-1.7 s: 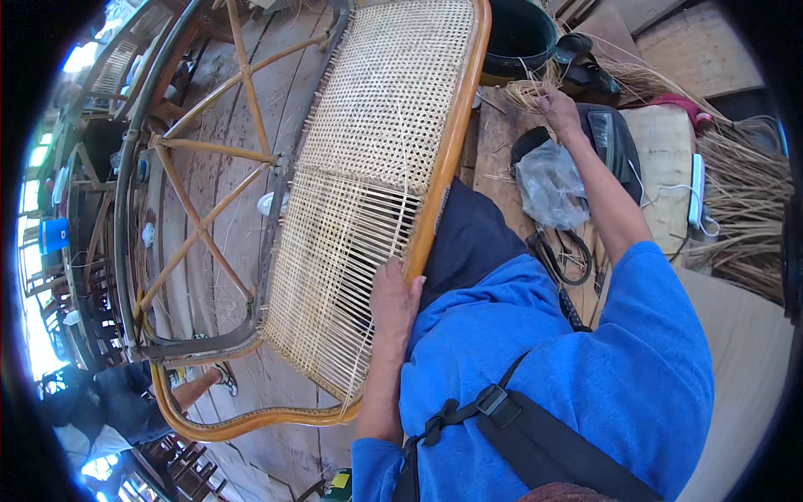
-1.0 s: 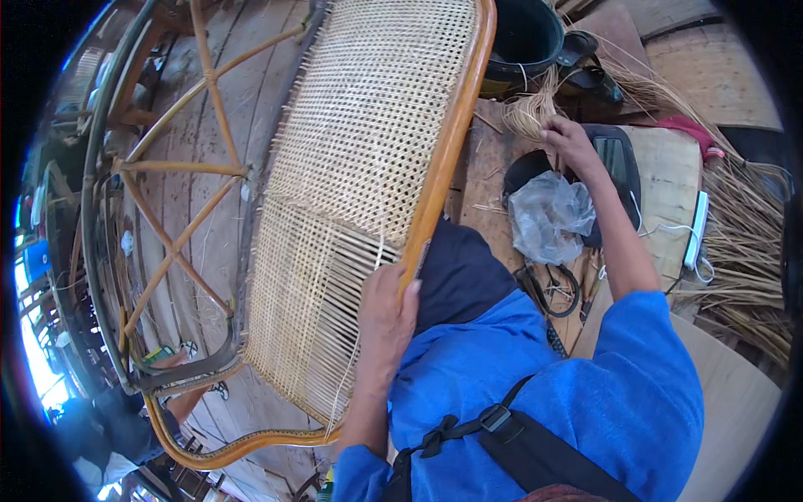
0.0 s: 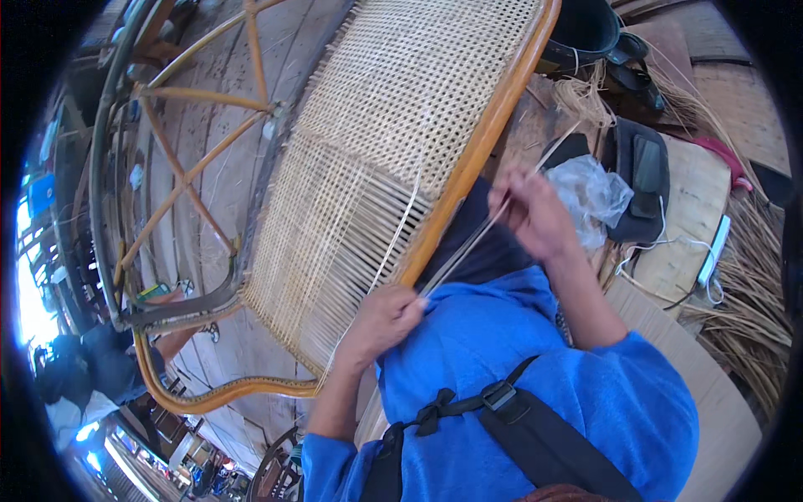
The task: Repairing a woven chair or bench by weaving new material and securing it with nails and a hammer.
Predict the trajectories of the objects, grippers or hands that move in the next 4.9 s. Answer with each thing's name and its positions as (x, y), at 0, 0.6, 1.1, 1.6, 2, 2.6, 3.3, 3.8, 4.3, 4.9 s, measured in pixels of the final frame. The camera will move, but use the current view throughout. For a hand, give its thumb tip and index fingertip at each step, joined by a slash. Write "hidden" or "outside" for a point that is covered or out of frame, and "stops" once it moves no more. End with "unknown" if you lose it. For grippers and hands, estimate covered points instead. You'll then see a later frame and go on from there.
coiled bundle of rattan strips: (578, 100) (578, 100) (578, 100) (578, 100) (578, 100) (593, 91) (587, 100) (583, 102) (595, 92) (554, 111)
short rattan strip: (483, 230) (358, 309) (351, 292) (487, 220) (594, 160) hidden hidden hidden hidden hidden
short rattan strip: hidden hidden hidden hidden hidden hidden hidden hidden (610, 91) (396, 285)
left hand: (422, 302)/(408, 312) (286, 366)/(289, 362) (298, 356)/(305, 355) (285, 317)/(290, 313) (553, 195)/(544, 202) (597, 104)/(598, 104) (590, 116)/(588, 110) (566, 121)/(567, 100) (584, 114)/(583, 117) (395, 286)/(410, 310)
right hand: (511, 181)/(500, 175) (440, 176)/(438, 184) (431, 164)/(430, 165) (493, 158)/(484, 154) (609, 142)/(601, 145) (605, 93)/(597, 81) (665, 72)/(656, 56) (574, 69)/(576, 78) (596, 129)/(590, 134) (404, 267)/(397, 271)

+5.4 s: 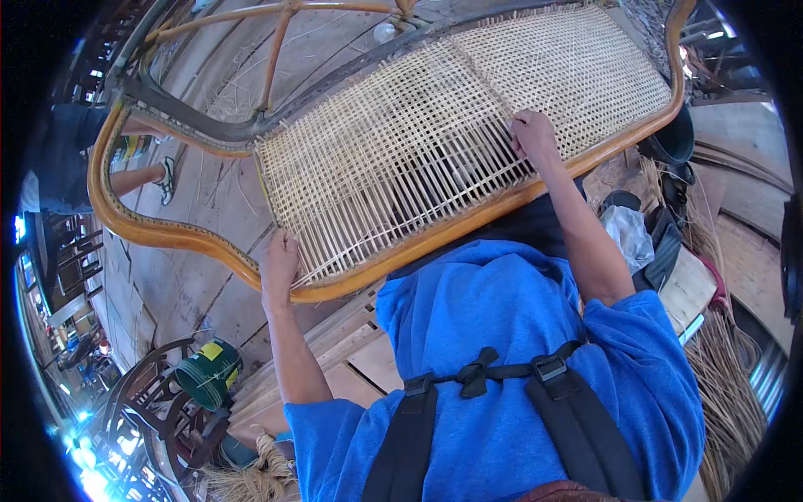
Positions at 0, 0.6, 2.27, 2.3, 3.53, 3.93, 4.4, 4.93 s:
short rattan strip: (401, 179) (448, 188) hidden hidden hidden hidden hidden hidden
long rattan strip: hidden hidden hidden hidden hidden (651, 165) (500, 206) (379, 183)
left hand: (295, 233)/(292, 241) (388, 243)/(388, 255) (651, 188)/(649, 182) (651, 189)/(648, 182) (655, 188)/(651, 184) (613, 126)/(612, 129) (296, 229)/(298, 233) (230, 400)/(231, 409)
right hand: (511, 121)/(509, 127) (498, 141)/(494, 154) (660, 195)/(658, 187) (660, 196)/(658, 188) (658, 194)/(655, 188) (669, 197)/(676, 190) unknown

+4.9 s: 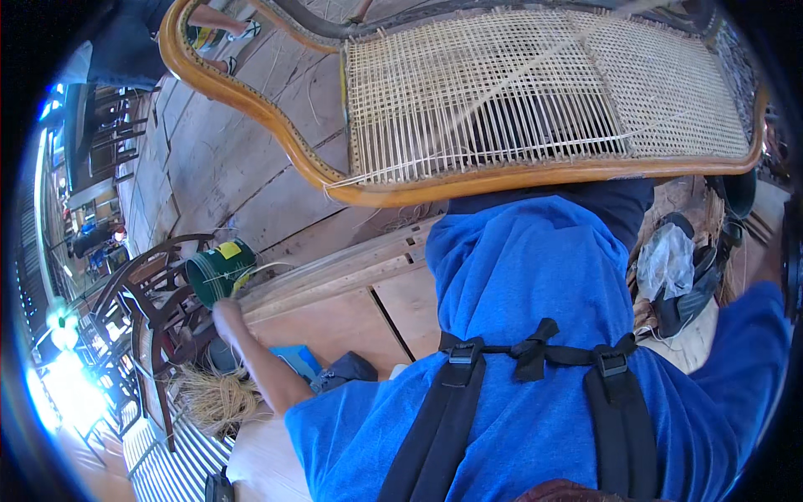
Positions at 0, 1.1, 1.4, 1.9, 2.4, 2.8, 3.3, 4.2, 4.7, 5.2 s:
long rattan strip: (489, 94) (501, 107) (520, 87) (495, 103) (477, 100) (449, 201) (554, 190) (478, 150) (481, 141) (359, 169)
left hand: (231, 293)/(229, 304) (263, 229)/(265, 229) (210, 225)/(212, 239) (263, 202)/(260, 216) (264, 199)/(261, 212) (185, 284)/(187, 289) (288, 215)/(277, 201) (327, 169)/(322, 170) (333, 171)/(330, 173) (330, 185)/(328, 181)
right hand: (702, 25)/(689, 19) (630, 74)/(624, 73) (653, 75)/(645, 73) (654, 77)/(646, 74) (649, 70)/(641, 70) (705, 98)/(703, 95) (655, 110)/(654, 102) (631, 129)/(635, 128) unknown

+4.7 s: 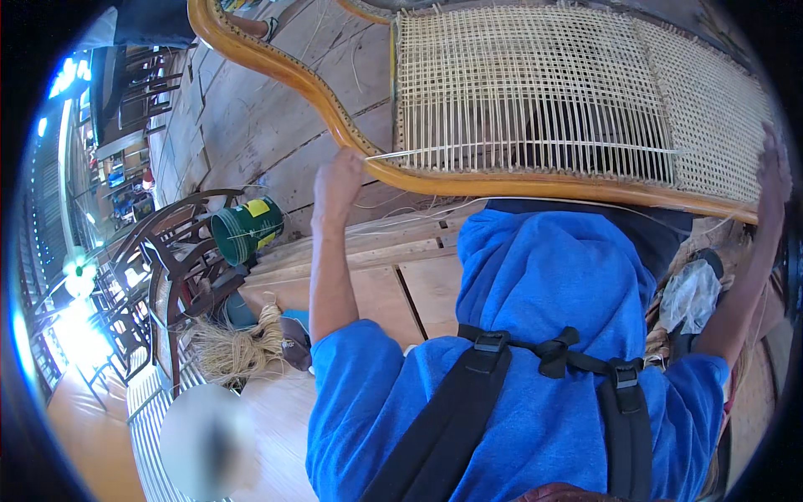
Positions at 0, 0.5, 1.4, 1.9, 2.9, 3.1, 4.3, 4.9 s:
long rattan strip: (527, 143) (398, 159) (406, 180) (414, 170) (512, 141) (524, 140) (545, 143) (541, 137)
left hand: (370, 155)/(367, 156) (365, 169)/(363, 165) (368, 158)/(369, 158) (369, 155)/(371, 153) (387, 168)/(377, 163) (361, 176)/(361, 165) (377, 144)/(369, 146) (382, 143)/(375, 139)

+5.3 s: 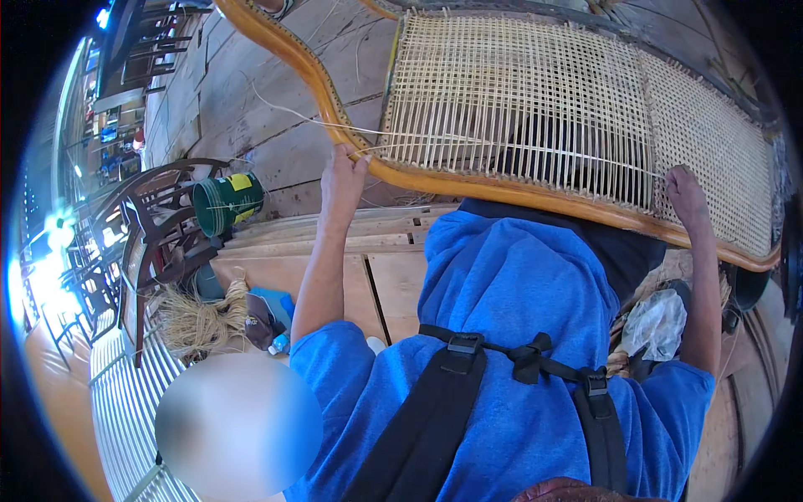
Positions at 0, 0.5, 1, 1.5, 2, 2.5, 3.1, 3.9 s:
long rattan strip: (514, 146) (521, 147) (510, 147) (510, 147) (525, 144) (570, 158) (597, 169) (533, 141)
left hand: (360, 158)/(350, 158) (358, 151)/(353, 157) (366, 145)/(363, 150) (380, 127)/(374, 128) (367, 124)/(360, 127) (364, 124)/(351, 134) (367, 123)/(353, 136) (380, 120)/(365, 127)
right hand: (671, 182)/(671, 176) (667, 177)/(670, 177) (663, 172)/(665, 174) (664, 173)/(666, 176) (700, 190)/(706, 198) (738, 218)/(744, 225) (762, 258)/(765, 266) (674, 148)/(679, 152)

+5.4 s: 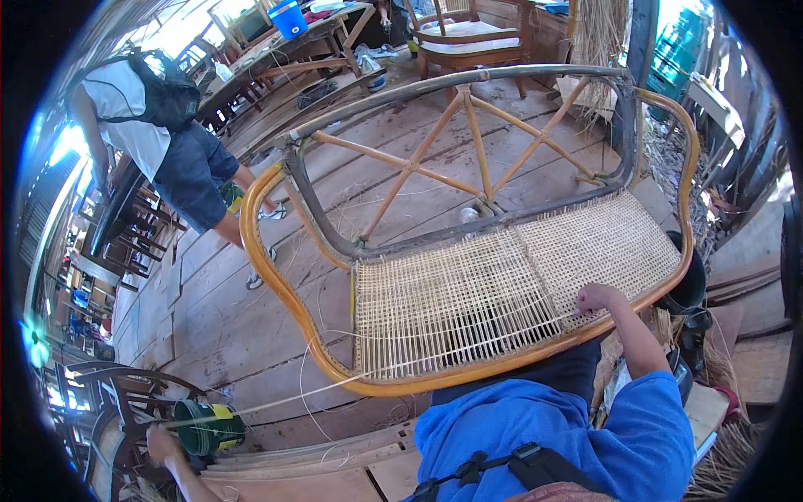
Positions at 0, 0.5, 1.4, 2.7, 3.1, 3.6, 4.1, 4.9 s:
long rattan strip: (370, 374) (465, 335) (473, 350) (391, 374) (391, 370) (434, 364) (476, 324) (464, 332)
left hand: (163, 426)/(163, 428) (338, 385)/(346, 385) (325, 378)/(334, 377) (246, 399)/(258, 399) (241, 400)/(252, 399) (308, 379)/(316, 394) (365, 344)/(360, 343) (350, 334)/(351, 335)
right hand: (576, 315)/(584, 315) (576, 311)/(585, 315) (576, 314)/(583, 318) (589, 301)/(595, 304) (579, 313)/(586, 313) (573, 317)/(581, 320) (575, 287)/(577, 286) (571, 284)/(577, 284)

